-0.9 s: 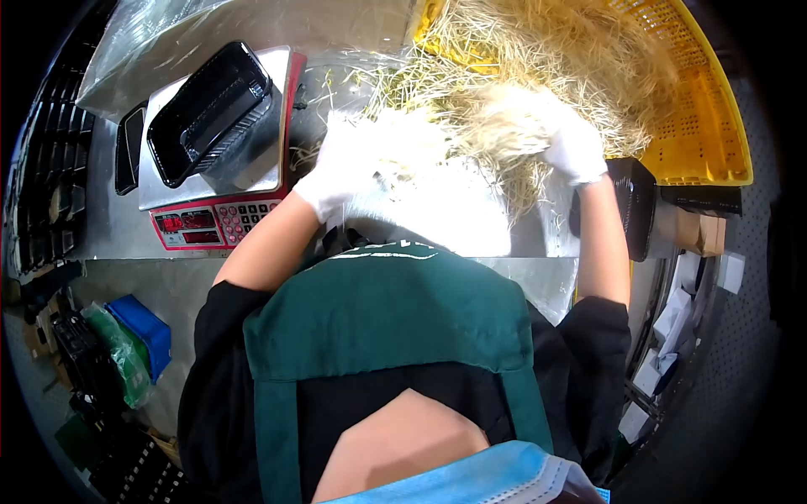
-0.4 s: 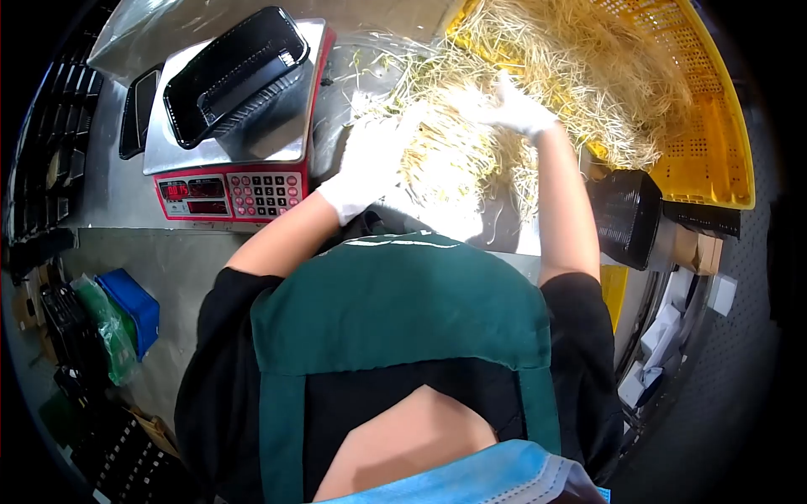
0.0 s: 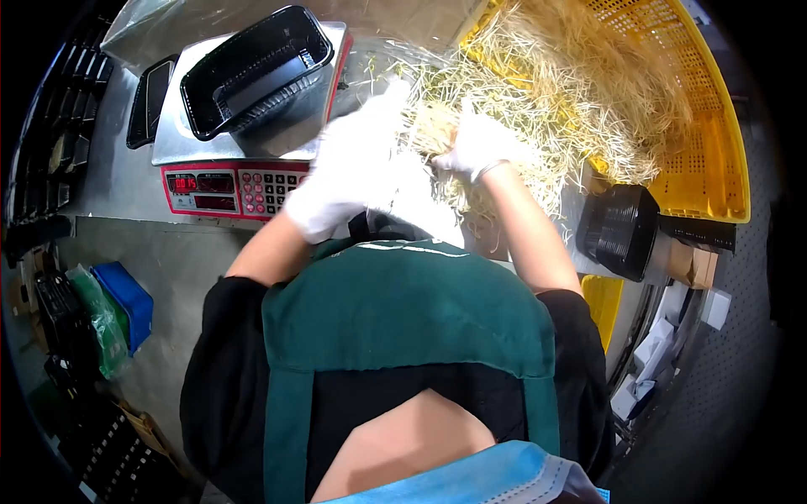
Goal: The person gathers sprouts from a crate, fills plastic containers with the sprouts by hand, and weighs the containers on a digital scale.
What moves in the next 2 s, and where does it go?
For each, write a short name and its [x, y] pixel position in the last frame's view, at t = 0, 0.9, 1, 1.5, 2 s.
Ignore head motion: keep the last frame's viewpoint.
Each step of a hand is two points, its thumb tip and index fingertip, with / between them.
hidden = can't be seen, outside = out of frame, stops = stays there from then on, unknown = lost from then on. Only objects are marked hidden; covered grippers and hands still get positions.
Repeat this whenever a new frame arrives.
black plastic container: [256, 72] [381, 91] [295, 89] [283, 102] [293, 106]
bunch of pale sprouts: [438, 131] [374, 71] [267, 71] [270, 89] [301, 96]
left hand: [392, 134]/[399, 88] [341, 103]/[339, 35] [266, 93]/[262, 48] [271, 118]/[267, 47] [285, 110]/[287, 75]
right hand: [439, 163]/[471, 101] [370, 86]/[370, 21] [257, 91]/[282, 28] [286, 127]/[278, 58] [341, 107]/[343, 49]

